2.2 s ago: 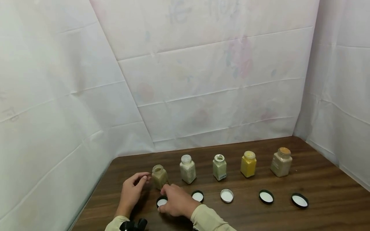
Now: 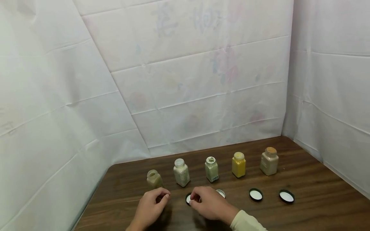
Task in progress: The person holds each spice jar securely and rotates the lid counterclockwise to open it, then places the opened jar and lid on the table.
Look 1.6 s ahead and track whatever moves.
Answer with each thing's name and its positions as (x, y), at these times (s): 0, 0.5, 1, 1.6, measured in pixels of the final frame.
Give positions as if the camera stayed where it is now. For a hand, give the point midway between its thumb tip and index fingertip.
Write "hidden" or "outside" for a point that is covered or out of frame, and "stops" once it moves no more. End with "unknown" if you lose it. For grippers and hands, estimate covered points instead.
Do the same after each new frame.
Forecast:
left hand: (165, 196) (171, 200) (172, 202) (169, 206)
right hand: (185, 203) (195, 204) (208, 202) (219, 199)

